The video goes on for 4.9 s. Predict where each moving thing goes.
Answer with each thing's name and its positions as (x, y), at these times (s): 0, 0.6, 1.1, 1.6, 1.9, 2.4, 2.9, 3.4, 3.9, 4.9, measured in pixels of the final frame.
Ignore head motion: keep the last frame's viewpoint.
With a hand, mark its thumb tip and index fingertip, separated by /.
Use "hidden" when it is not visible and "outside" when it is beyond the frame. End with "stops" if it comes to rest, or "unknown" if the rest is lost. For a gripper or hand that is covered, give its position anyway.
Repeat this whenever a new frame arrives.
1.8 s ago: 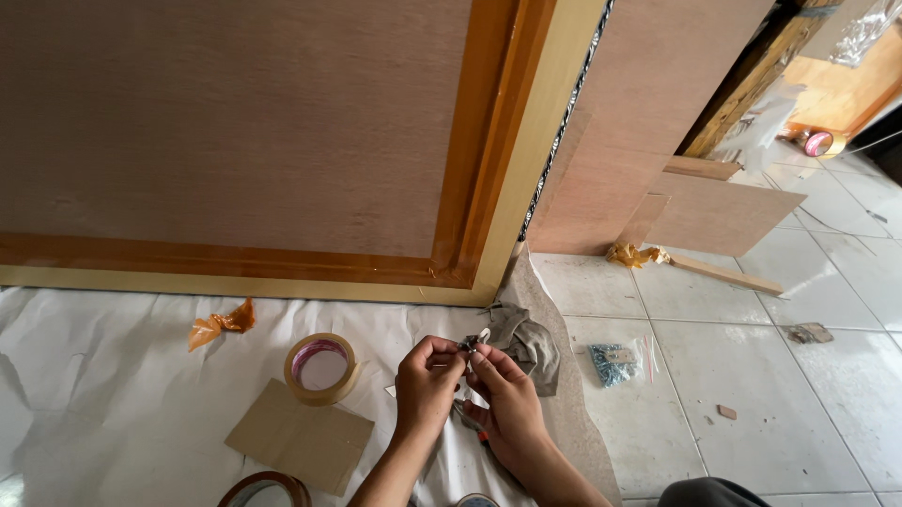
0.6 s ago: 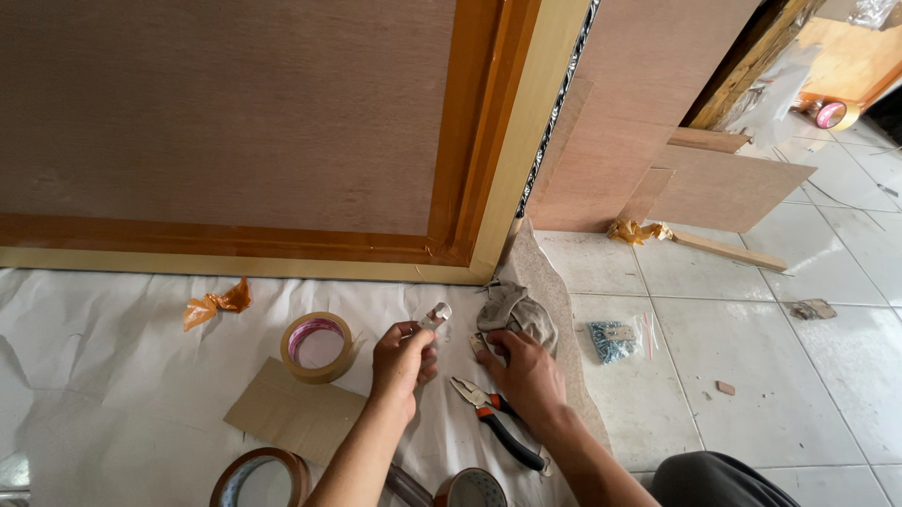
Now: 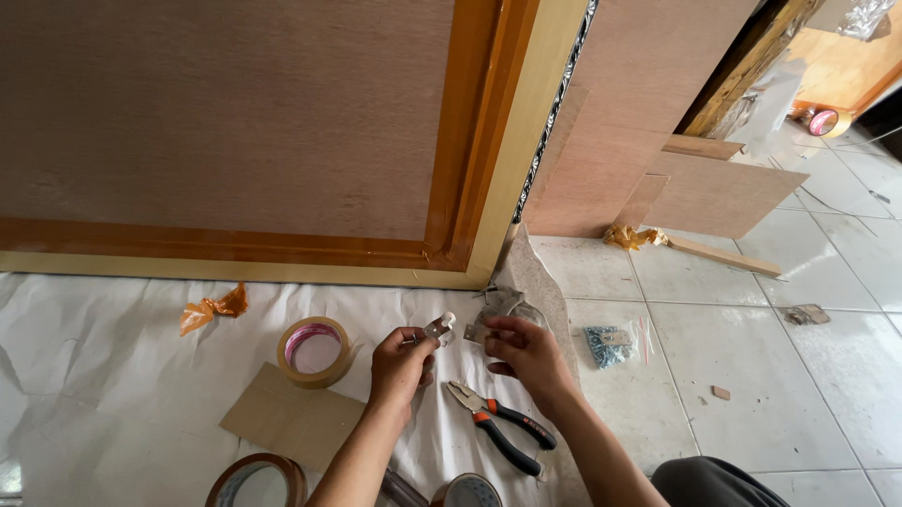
pliers with black and orange handles: (489, 414) (489, 414) (489, 414) (485, 407) (484, 409) (475, 362) (472, 362) (457, 376) (459, 373) (434, 361)
small metal hanger bracket: (438, 328) (440, 362) (445, 358) stops
small metal hanger bracket: (478, 332) (480, 336) (468, 343) (436, 327) (428, 322) (433, 317) (435, 320) (426, 339) (429, 337) (416, 356)
left hand: (435, 342)/(428, 339) (427, 369)/(431, 362) (464, 346)/(467, 330) (431, 332)/(431, 312) (424, 328)/(415, 316) (427, 321)/(420, 309) (429, 320)/(429, 311) (431, 316)/(397, 344) (432, 310)/(403, 346) (405, 360)/(425, 354)
right hand: (488, 346)/(484, 325) (500, 339)/(491, 320) (485, 344)/(474, 330) (507, 430)/(505, 415) (517, 446)/(510, 433) (482, 372)/(484, 391) (474, 376)/(498, 398) (454, 390)/(487, 417) (456, 389)/(489, 418) (443, 364)/(474, 371)

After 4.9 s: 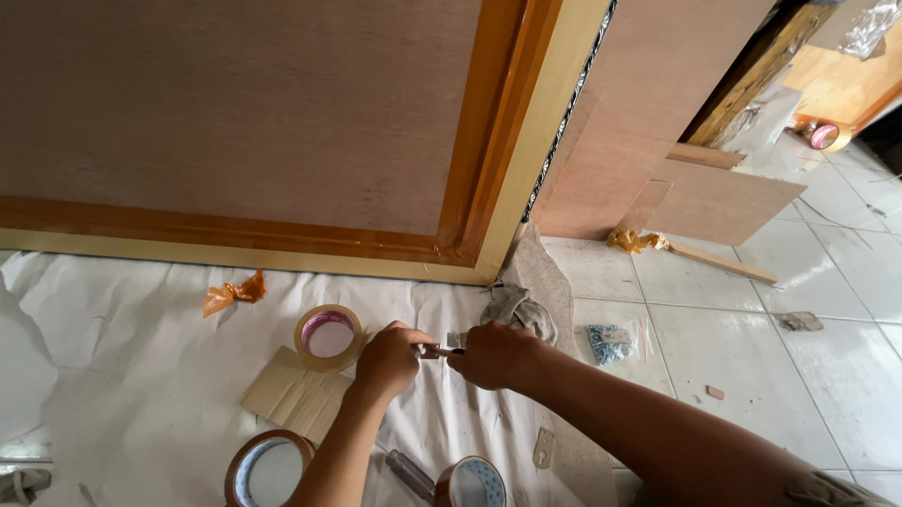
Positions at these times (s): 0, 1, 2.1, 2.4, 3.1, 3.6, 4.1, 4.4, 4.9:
pliers with black and orange handles: (445, 352) (452, 358) (493, 364) (494, 366) (480, 368) (483, 361) (469, 368) (456, 361) (472, 362)
small metal hanger bracket: (424, 349) (422, 350) (428, 308) (444, 340) (455, 308) (450, 319) (433, 359) stops
left hand: (413, 353)/(433, 348) (399, 340)/(410, 319) (429, 321)/(442, 307) (442, 347)/(463, 326) (456, 318)/(448, 318) (459, 325)/(445, 331) (391, 303)/(375, 307) (402, 316)/(383, 314) (400, 324)/(386, 321)
right hand: (451, 357)/(480, 365) (455, 361)/(485, 382) (485, 373)/(509, 408) (494, 380)/(520, 404) (476, 370)/(475, 407) (481, 371)/(480, 401) (475, 375)/(504, 403) (465, 369)/(496, 381) (459, 369)/(480, 359)

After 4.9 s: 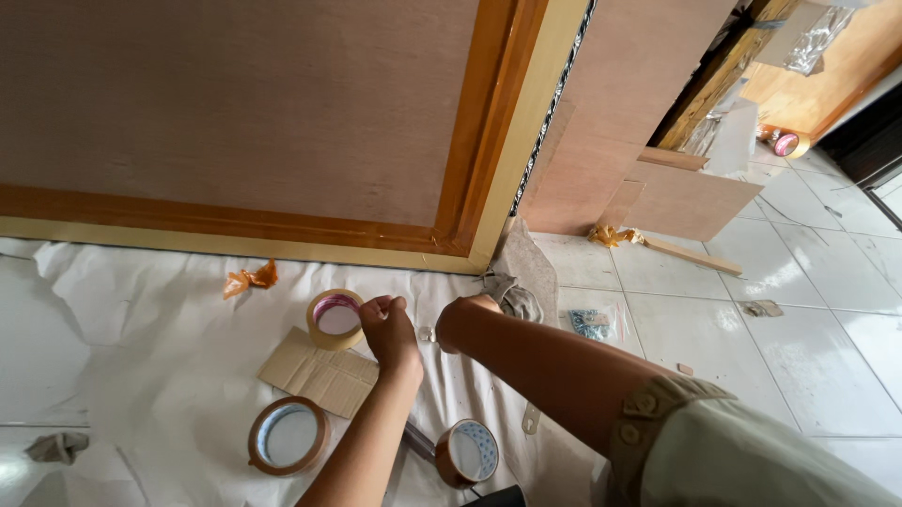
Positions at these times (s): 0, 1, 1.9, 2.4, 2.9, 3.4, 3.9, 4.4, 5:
pliers with black and orange handles: (464, 334) (495, 333) (485, 355) (481, 355) (480, 354) (480, 354) (467, 330) (510, 328) (481, 372)
small metal hanger bracket: (427, 334) (456, 313) (445, 320) (445, 325) (443, 329) (443, 331) (440, 334) (453, 317) (454, 311)
left hand: (399, 304)/(386, 302) (447, 311)/(459, 313) (442, 318)/(448, 317) (440, 325)/(443, 325) (431, 334)/(434, 334) (433, 336)/(436, 339) (423, 344)/(448, 326) (440, 317)/(450, 309) (458, 306)/(452, 295)
right hand: (452, 345)/(470, 337) (493, 353)/(509, 377) (484, 360)/(489, 392) (475, 360)/(481, 392) (475, 359)/(486, 391) (474, 357)/(490, 389) (472, 342)/(503, 354) (484, 324)/(514, 335) (470, 316)/(467, 303)

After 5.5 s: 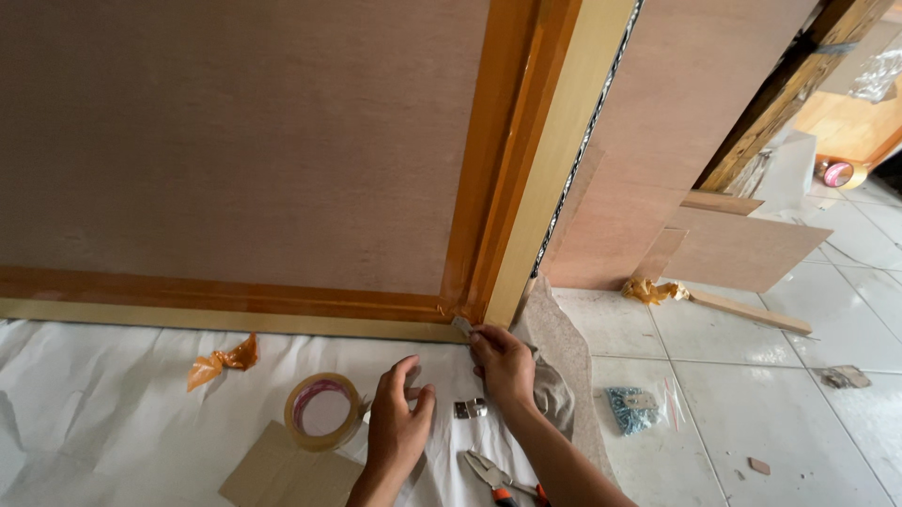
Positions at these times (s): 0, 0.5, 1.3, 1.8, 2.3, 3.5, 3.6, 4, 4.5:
small metal hanger bracket: (464, 327) (448, 324) (445, 372) (457, 391) (455, 398) (379, 352) (387, 350) (448, 375) (475, 388)
small bluish screw: (401, 388) (401, 388) (401, 388) (401, 388) (401, 388) (409, 392) (410, 392) (437, 395) (477, 400)
left hand: (427, 388)/(419, 359) (430, 389)/(425, 364) (439, 378)/(447, 364) (452, 391)/(459, 396) (456, 398)/(456, 408) (384, 354)/(377, 356) (384, 354)/(385, 354) (446, 379)/(446, 379) (477, 406)/(473, 385)
right hand: (474, 337)/(470, 333) (459, 331)/(458, 327) (463, 376)/(455, 374) (476, 399)/(467, 392) (467, 402)/(483, 414) (418, 390)/(413, 382) (408, 391)/(403, 382) (498, 400)/(495, 401) (479, 402)/(481, 399)

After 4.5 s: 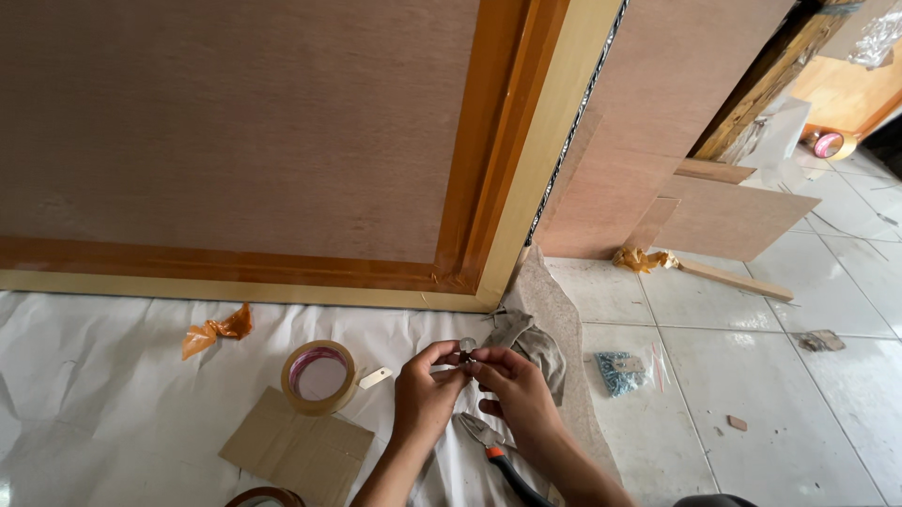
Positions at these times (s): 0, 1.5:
small metal hanger bracket: (467, 351) (446, 346)
small bluish screw: (469, 362) (447, 357)
left hand: (469, 368)/(465, 348) (445, 370)/(436, 345)
right hand: (471, 365)/(473, 361) (465, 372)/(473, 392)

